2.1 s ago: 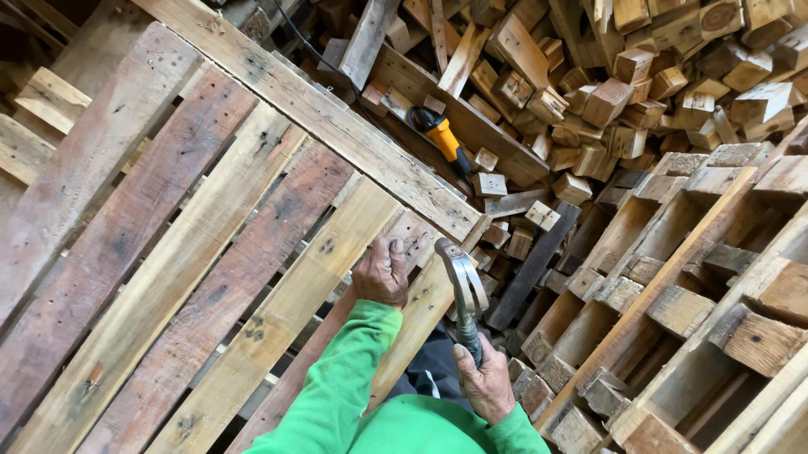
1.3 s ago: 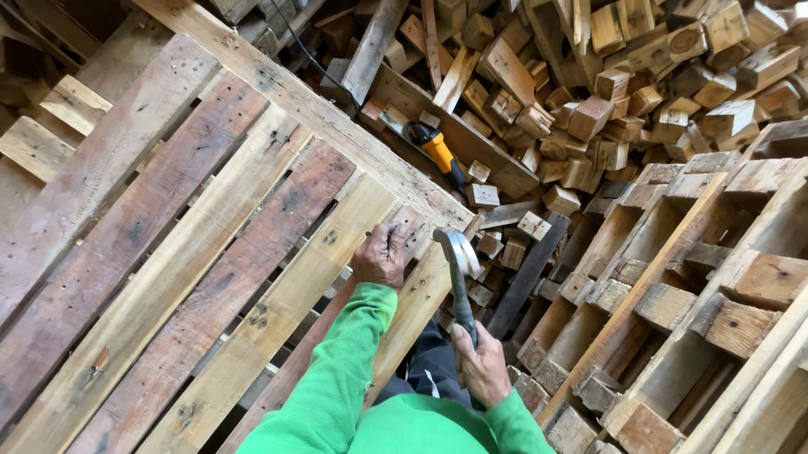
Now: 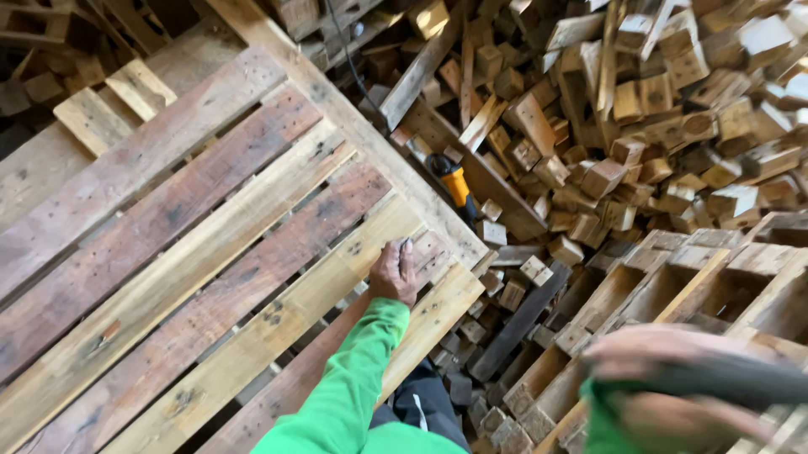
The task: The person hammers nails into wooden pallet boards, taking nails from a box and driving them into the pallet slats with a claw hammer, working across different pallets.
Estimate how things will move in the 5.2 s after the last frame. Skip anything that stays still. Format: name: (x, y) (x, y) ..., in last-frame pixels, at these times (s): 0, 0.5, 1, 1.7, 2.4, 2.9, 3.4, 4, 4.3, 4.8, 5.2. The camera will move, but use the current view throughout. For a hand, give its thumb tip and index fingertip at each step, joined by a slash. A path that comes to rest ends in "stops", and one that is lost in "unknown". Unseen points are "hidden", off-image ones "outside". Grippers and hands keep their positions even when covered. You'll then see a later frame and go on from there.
steel claw hammer with dark grip: (745, 382) (608, 294) (507, 304) (471, 332) (464, 310) (495, 294) (509, 288) (591, 280) (541, 318) (652, 390) (469, 306)
bunch of steel nails: (403, 247) (400, 245) (399, 254) (402, 254) (413, 240) (417, 245) (386, 247) (390, 245) (396, 244) (399, 245) (398, 250)
left hand: (408, 242)/(408, 239) (406, 244)/(404, 241) (410, 251)/(407, 250) (403, 235)/(416, 240) (424, 238)/(423, 226) (424, 243)/(428, 228) (394, 241)/(393, 240) (396, 245)/(398, 236) (396, 247)/(399, 238) (398, 250)/(399, 230) (402, 245)/(401, 242)
right hand: (686, 388)/(649, 367) (589, 343)/(562, 339) (492, 346)/(487, 356) (456, 357)/(452, 361) (458, 346)/(454, 359) (487, 330)/(478, 342) (498, 333)/(488, 349) (563, 344)/(545, 345) (488, 316)/(487, 320) (558, 316)/(545, 308) (467, 341)/(466, 353)

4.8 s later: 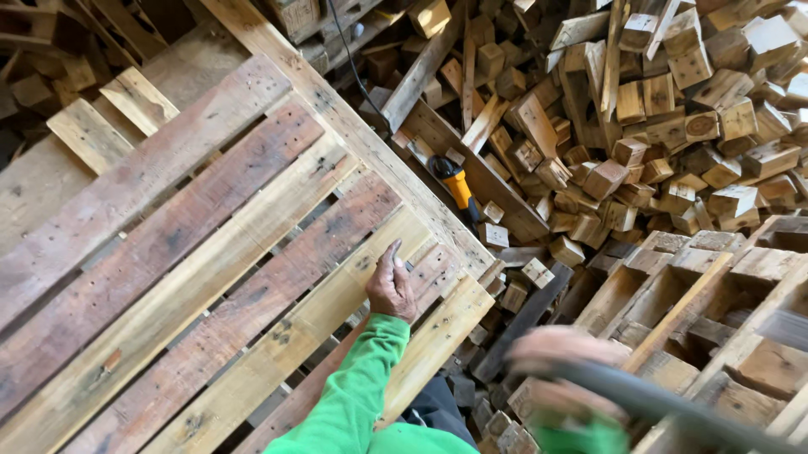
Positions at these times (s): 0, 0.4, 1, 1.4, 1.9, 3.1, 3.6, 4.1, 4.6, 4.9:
steel claw hammer with dark grip: (656, 404) (468, 314) (455, 294) (458, 280) (444, 295) (475, 281) (684, 252) (728, 266) (736, 240) (467, 260)
bunch of steel nails: (396, 256) (395, 260) (352, 262) (355, 255) (355, 257) (398, 217) (386, 206) (373, 208) stops
left hand: (395, 261)/(395, 241) (399, 255)/(398, 252) (364, 255)/(357, 256) (362, 250)/(356, 250) (363, 253)/(357, 251) (410, 212)/(405, 201) (394, 208)/(391, 196) (380, 203)/(377, 199) (375, 202)/(375, 200) (373, 198)/(377, 199)
right hand: (559, 329)/(546, 319) (466, 349)/(466, 361) (463, 331)/(468, 341) (465, 316)/(471, 324) (455, 330)/(466, 335) (475, 324)/(468, 326) (586, 297)/(564, 284) (681, 297)/(628, 265) (646, 271)/(606, 257) (465, 283)/(472, 286)

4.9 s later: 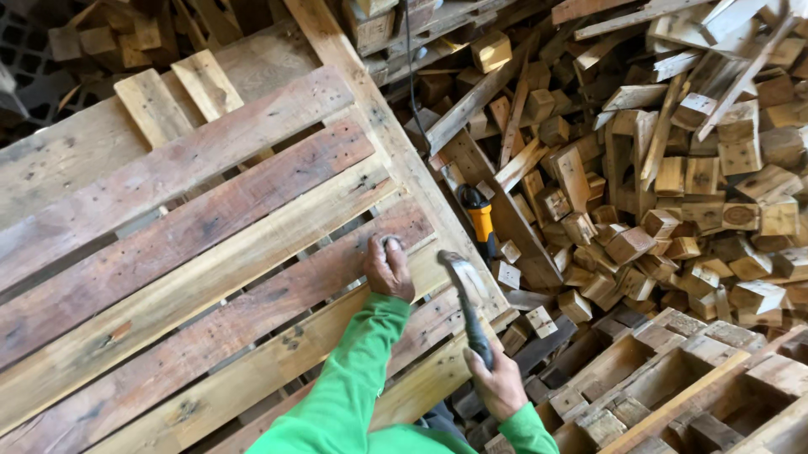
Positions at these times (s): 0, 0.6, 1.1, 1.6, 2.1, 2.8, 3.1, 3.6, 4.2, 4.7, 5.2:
steel claw hammer with dark grip: (472, 318) (460, 312) (470, 333) (487, 333) (492, 341) outside (539, 310) (517, 316) (493, 328) (422, 324) (382, 304)
bunch of steel nails: (390, 243) (392, 276) (398, 292) (404, 269) (420, 274) (389, 255) (383, 254) (387, 248) (386, 252) (298, 217) hidden
reddish-brown wooden slat: (181, 236) (181, 236) (181, 236) (181, 236) (181, 236) (181, 236) (181, 236) (181, 236) (181, 236) (181, 236) (150, 249)
left hand: (392, 237)/(395, 239) (383, 259)/(393, 245) (387, 270)/(394, 272) (426, 265)/(421, 262) (438, 274)/(434, 265) (390, 252)/(388, 236) (394, 244)/(382, 243) (389, 244)/(385, 241) (397, 255)/(395, 250) (315, 207)/(311, 209) (293, 234)/(250, 181)
right hand: (465, 342)/(471, 345) (464, 348)/(460, 359) (469, 365)/(460, 384) (472, 378)/(468, 384) (478, 384)/(467, 388) outside/(671, 443) (525, 365)/(513, 367) (508, 352)/(497, 368) (484, 374)/(483, 381) (444, 365)/(455, 344) (389, 195)/(393, 170)

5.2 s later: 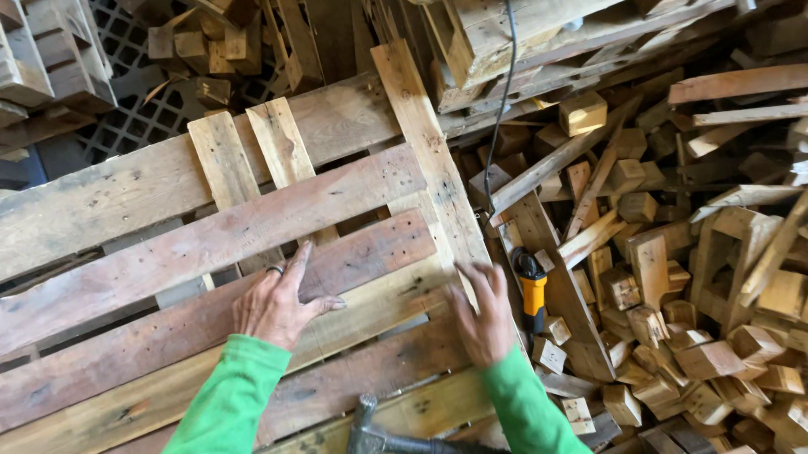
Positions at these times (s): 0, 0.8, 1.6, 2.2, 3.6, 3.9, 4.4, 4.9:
bunch of steel nails: hidden hidden hidden hidden hidden hidden (300, 322) (350, 362)
reddish-brown wooden slat: (189, 330) (211, 316) (214, 323) (214, 323) (218, 318) (216, 317) (188, 320) (188, 320)
pale wooden slat with orange knot: (208, 385) (208, 385) (234, 376) (230, 380) (216, 379) stops
left hand: (338, 310)/(305, 245) (347, 300)/(320, 243) (308, 386)/(285, 323) (326, 375)/(307, 311) (309, 323)/(269, 270) (310, 321)/(266, 270) (291, 310)/(292, 296) (334, 349)/(343, 342)
right hand: (450, 292)/(459, 265) (444, 256)/(447, 244) (453, 305)/(452, 288) (466, 302)/(465, 295) (447, 253)/(449, 243) (447, 255)/(449, 247) (493, 289)/(499, 266) (478, 453)/(492, 421)

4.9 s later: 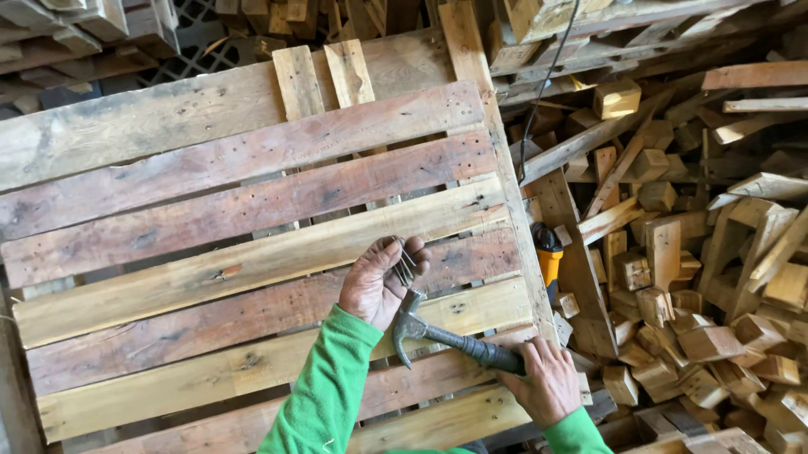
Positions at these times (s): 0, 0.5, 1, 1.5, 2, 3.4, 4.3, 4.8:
steel claw hammer with dark grip: (457, 343) (512, 310) (504, 258) (516, 253) (542, 229) (792, 176) (516, 208) (509, 233)
bunch of steel nails: (403, 265) (416, 216) (457, 155) (462, 150) (470, 151) (418, 128) (425, 133) (430, 160)
left hand: (390, 251)/(399, 247) (418, 189)/(422, 194) (470, 154)/(469, 149) (475, 151)/(474, 146) (481, 153)/(482, 144) (426, 130)/(427, 119) (436, 130)/(436, 137) (419, 144)/(428, 127)
right hand: (499, 377)/(514, 350) (514, 359)/(515, 358) (501, 308)/(512, 306) (507, 299)/(509, 298) (531, 277)/(526, 285) (712, 219)/(677, 230) (519, 260)/(521, 276) (503, 274)/(503, 285)

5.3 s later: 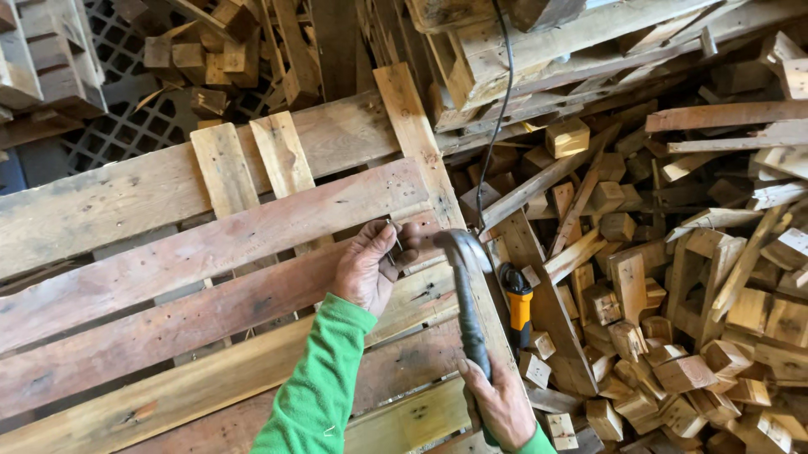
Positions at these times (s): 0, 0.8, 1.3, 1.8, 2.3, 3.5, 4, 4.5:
steel claw hammer with dark grip: (470, 325) (527, 348) outside outside (757, 363) (470, 312) outside outside
bunch of steel nails: (396, 248) (422, 244) (388, 215) (376, 213) (386, 213) (362, 214) (351, 309) hidden
left hand: (385, 234)/(391, 233) (429, 248)/(435, 234) (396, 219)/(394, 198) (384, 209)/(382, 206) (393, 210)/(392, 202) (378, 205)/(375, 206) (356, 314)/(364, 309) (321, 371)/(291, 314)
right hand: (468, 366)/(464, 368) (505, 397)/(491, 402) (709, 453)/(674, 439) (675, 363)/(657, 378) (657, 342)/(629, 346) (480, 359)/(494, 365) outside/(488, 438) (455, 301)/(462, 287)

